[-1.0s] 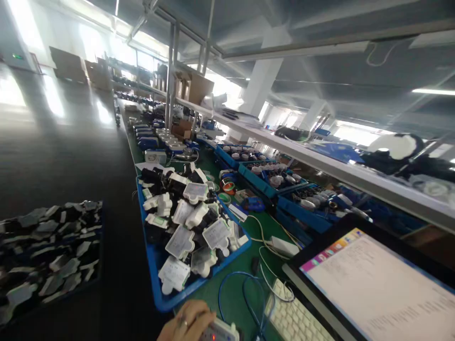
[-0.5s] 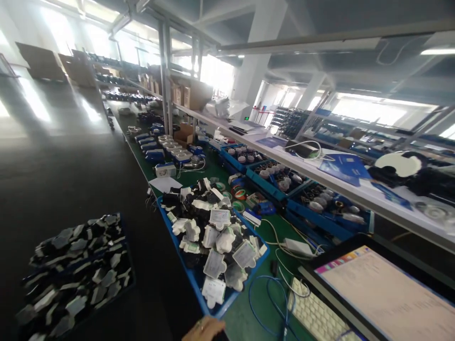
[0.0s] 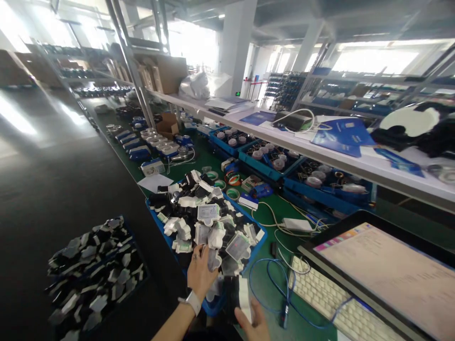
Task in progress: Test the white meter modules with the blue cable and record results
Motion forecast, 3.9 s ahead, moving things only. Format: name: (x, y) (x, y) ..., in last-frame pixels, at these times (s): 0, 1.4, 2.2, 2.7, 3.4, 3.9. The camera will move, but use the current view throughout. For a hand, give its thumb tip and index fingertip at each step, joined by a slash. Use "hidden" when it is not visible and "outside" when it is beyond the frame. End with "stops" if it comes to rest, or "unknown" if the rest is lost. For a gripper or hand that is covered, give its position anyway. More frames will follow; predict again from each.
white and black meter module: (240, 297) (214, 272) stops
left hand: (211, 266)/(208, 246) (197, 253)/(201, 234) (213, 236)/(209, 211) (203, 262)/(204, 241) (195, 220)/(194, 204) (197, 209)/(196, 195)
right hand: (238, 303)/(243, 298) (235, 274)/(240, 261) (238, 237)/(246, 226) (219, 227)/(225, 211) (247, 244)/(262, 230) (251, 232)/(259, 221)

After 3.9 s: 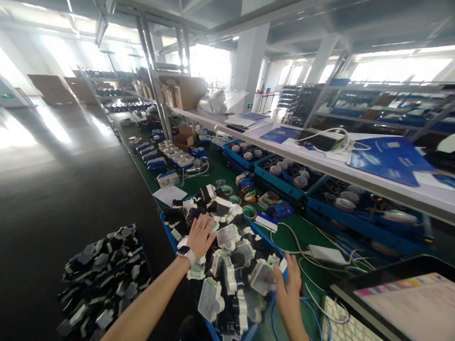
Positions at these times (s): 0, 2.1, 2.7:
white and black meter module: (205, 196) (229, 193) (229, 200)
left hand: (214, 232)/(213, 215) (228, 198)/(233, 190) (227, 202)/(231, 193)

